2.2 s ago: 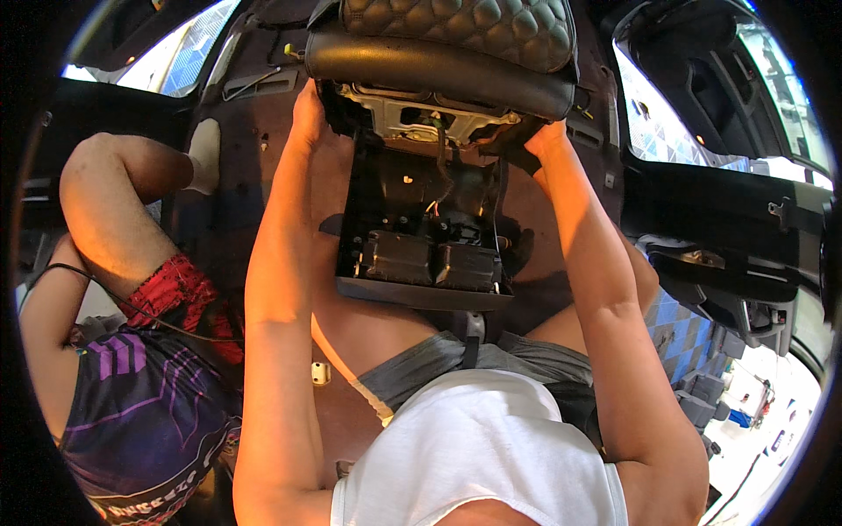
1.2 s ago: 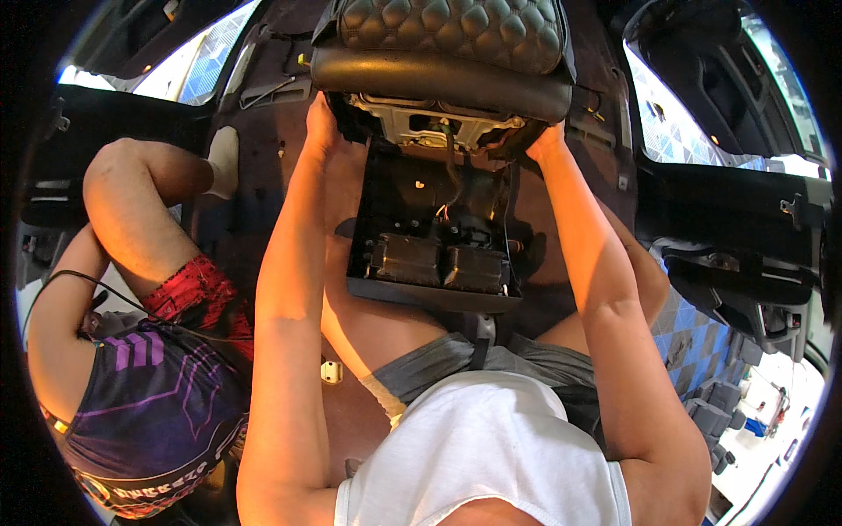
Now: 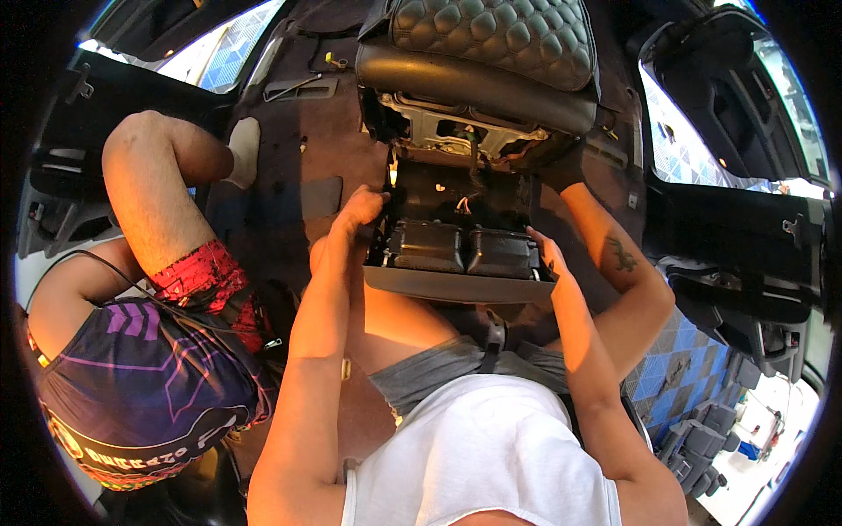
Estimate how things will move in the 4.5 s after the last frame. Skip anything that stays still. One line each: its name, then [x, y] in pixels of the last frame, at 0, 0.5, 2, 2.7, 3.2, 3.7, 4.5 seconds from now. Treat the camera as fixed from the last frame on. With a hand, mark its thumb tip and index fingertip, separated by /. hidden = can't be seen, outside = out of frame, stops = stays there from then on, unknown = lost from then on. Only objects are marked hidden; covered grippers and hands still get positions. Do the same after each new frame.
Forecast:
black plastic console panel with air vents: [460, 234] [455, 236] [465, 195] [470, 186] [469, 180] [468, 174] [464, 172]
left hand: [386, 199]/[384, 195] [372, 192]/[374, 193] [376, 182]/[380, 164] [391, 177]/[403, 169] [396, 173]/[405, 167] [394, 168]/[394, 152] [389, 162]/[391, 147]
right hand: [529, 224]/[517, 232] [528, 220]/[516, 229] [551, 211]/[538, 206] [577, 203]/[556, 199] [580, 194]/[560, 190] [591, 201]/[566, 204] [595, 203]/[567, 206]

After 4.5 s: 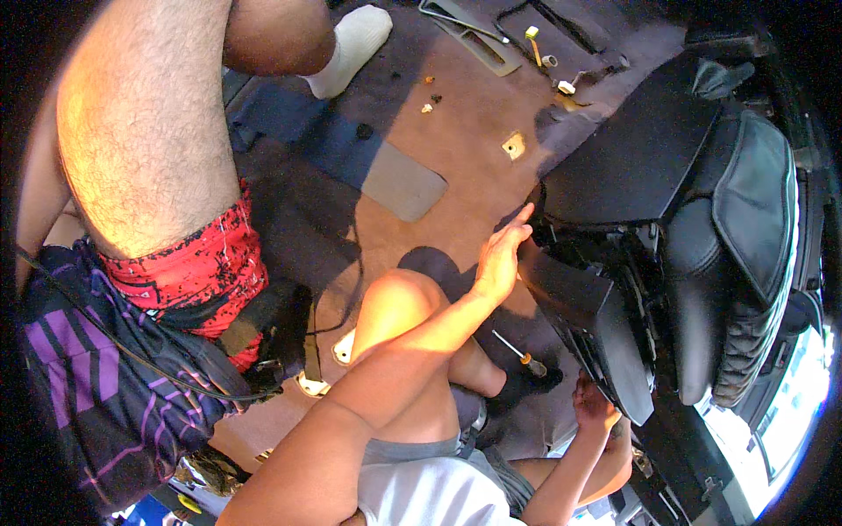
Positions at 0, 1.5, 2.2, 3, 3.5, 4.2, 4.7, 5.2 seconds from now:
black plastic console panel with air vents: [584, 316] [579, 297] [556, 278] [519, 244] [512, 247] [526, 251] [563, 289] [567, 293]
left hand: [521, 228]/[528, 203] [523, 200]/[530, 180] [501, 178]/[520, 188] [470, 138]/[488, 147] [479, 154]/[496, 157] [489, 160]/[501, 161] [496, 165]/[513, 162] [496, 179]/[519, 167]
right hand: [625, 382]/[605, 365] [634, 352]/[617, 325] [597, 335]/[586, 318] [591, 313]/[573, 285] [579, 306]/[566, 280] [586, 309]/[576, 284] [615, 381]/[634, 358] [618, 382]/[637, 361]

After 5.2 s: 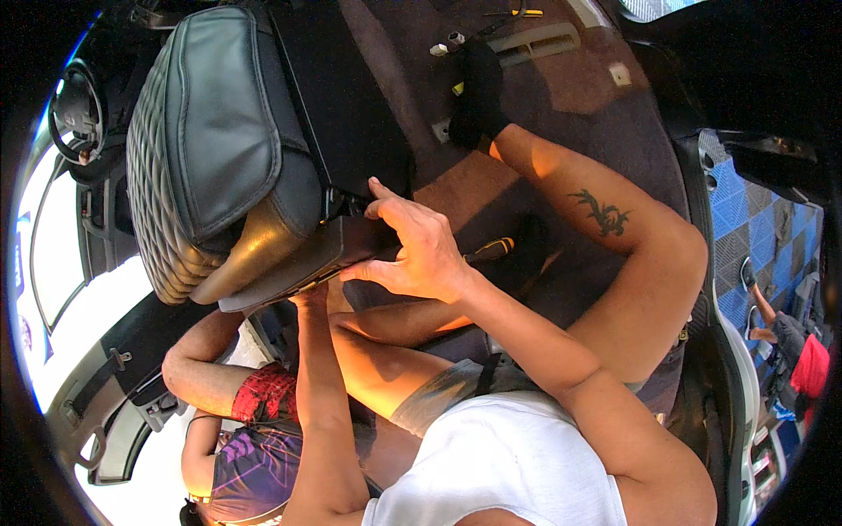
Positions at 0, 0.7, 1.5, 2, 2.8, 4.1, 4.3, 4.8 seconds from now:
black plastic console panel with air vents: [322, 260] [321, 266] [316, 255] [322, 251] [335, 252] [342, 249] [332, 253] [362, 198]
left hand: [274, 272]/[285, 239] [268, 274]/[284, 243] [267, 268]/[287, 242] [265, 271]/[282, 250] [268, 273]/[281, 243] [267, 269]/[282, 239] [271, 264]/[285, 238] [295, 243]/[311, 214]
right hand: [350, 275]/[368, 217] [344, 283]/[364, 213] [347, 265]/[377, 194] [395, 246]/[416, 172] [396, 244]/[412, 160] [439, 164]/[409, 164] [439, 160]/[425, 157] [349, 301]/[339, 267]

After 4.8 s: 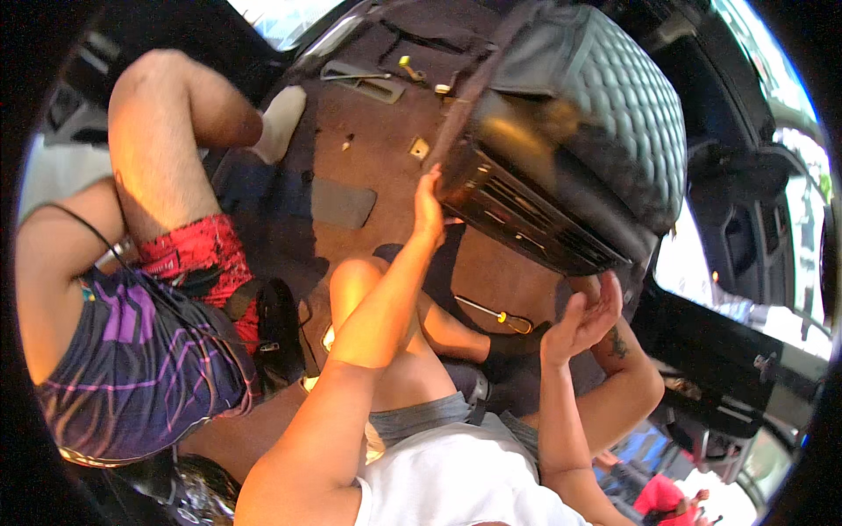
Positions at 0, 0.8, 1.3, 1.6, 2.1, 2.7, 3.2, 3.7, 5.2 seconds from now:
black plastic console panel with air vents: [520, 221] [469, 204] [471, 207] [474, 205] [448, 200] [448, 196] [444, 191] hidden [492, 206]
left hand: [428, 173]/[448, 170] [436, 192]/[441, 181] [445, 198]/[450, 182] [447, 196]/[453, 183] [387, 231]/[393, 215] [401, 254]/[413, 230] [399, 255]/[406, 239] [444, 160]/[472, 134] [432, 199]/[449, 190]
right hand: [582, 295]/[609, 279] [480, 211]/[472, 168] [467, 209]/[469, 161] [466, 208]/[469, 160] [469, 207]/[471, 160] [467, 212]/[470, 169] [463, 210]/[467, 169] [457, 193]/[462, 157] [521, 191]/[484, 140]

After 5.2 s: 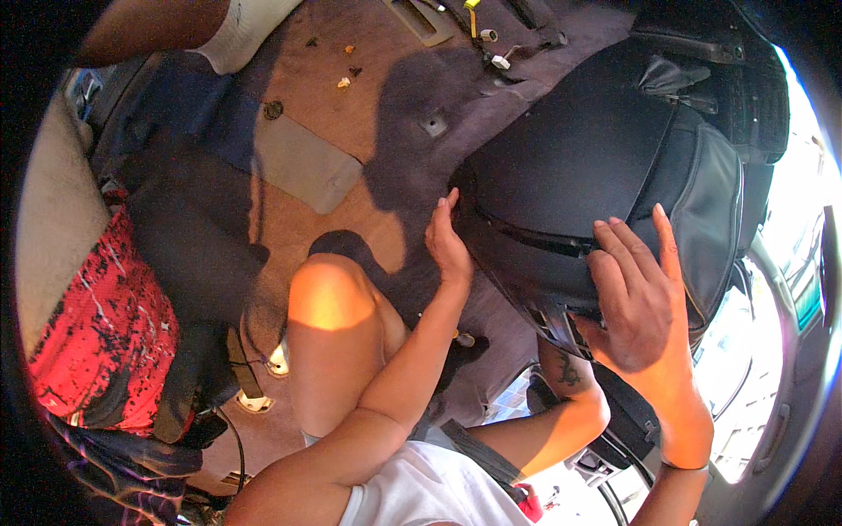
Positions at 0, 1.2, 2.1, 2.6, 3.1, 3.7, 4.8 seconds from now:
black plastic console panel with air vents: [529, 276] [547, 287] [540, 291] [539, 287] [535, 286] [542, 293] [543, 289]
left hand: [434, 200]/[451, 188] [518, 212]/[470, 175] [510, 232]/[473, 180] [516, 227]/[473, 179] [520, 210]/[482, 161] [523, 253]/[552, 195] [564, 209]/[587, 187]
right hand: [591, 318]/[601, 258] [627, 272]/[612, 230] [592, 329]/[606, 275] [591, 325]/[608, 276] [586, 326]/[606, 281] [590, 327]/[602, 274] [600, 315]/[603, 263]

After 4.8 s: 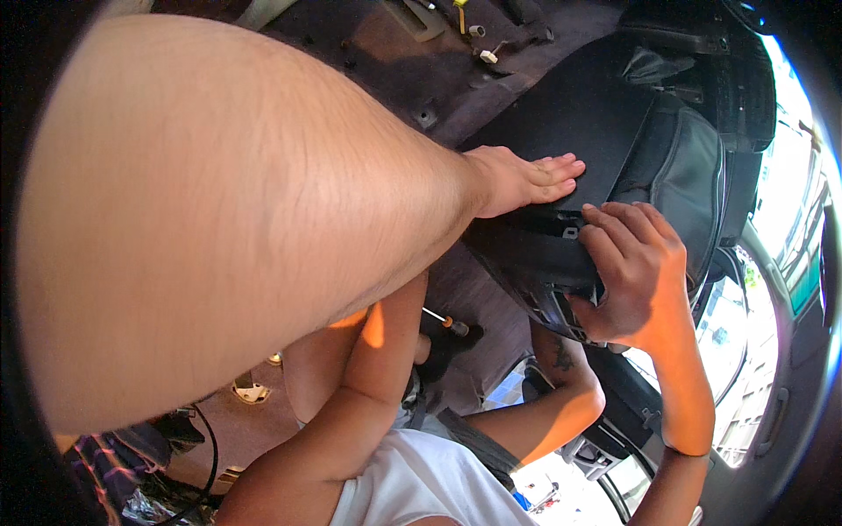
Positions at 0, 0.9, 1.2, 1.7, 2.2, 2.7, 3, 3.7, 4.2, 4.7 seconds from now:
black plastic console panel with air vents: [533, 267] [548, 297] [545, 291] [546, 291] [548, 292] [547, 289] [545, 289] [545, 290] [531, 270] [531, 270]
left hand: [551, 190]/[573, 170] [574, 256]/[559, 239] [572, 257]/[562, 238] [574, 280]/[562, 240] [574, 276]/[560, 231] [570, 273]/[560, 229] [569, 271]/[561, 228] [565, 270]/[554, 226] [434, 194]/[445, 173] [430, 184]/[438, 168]
right hand: [590, 289]/[590, 236] [590, 286]/[595, 230] [587, 289]/[592, 215] [585, 287]/[589, 213] [585, 287]/[588, 213] [585, 284]/[588, 214] [584, 285]/[587, 210] stops

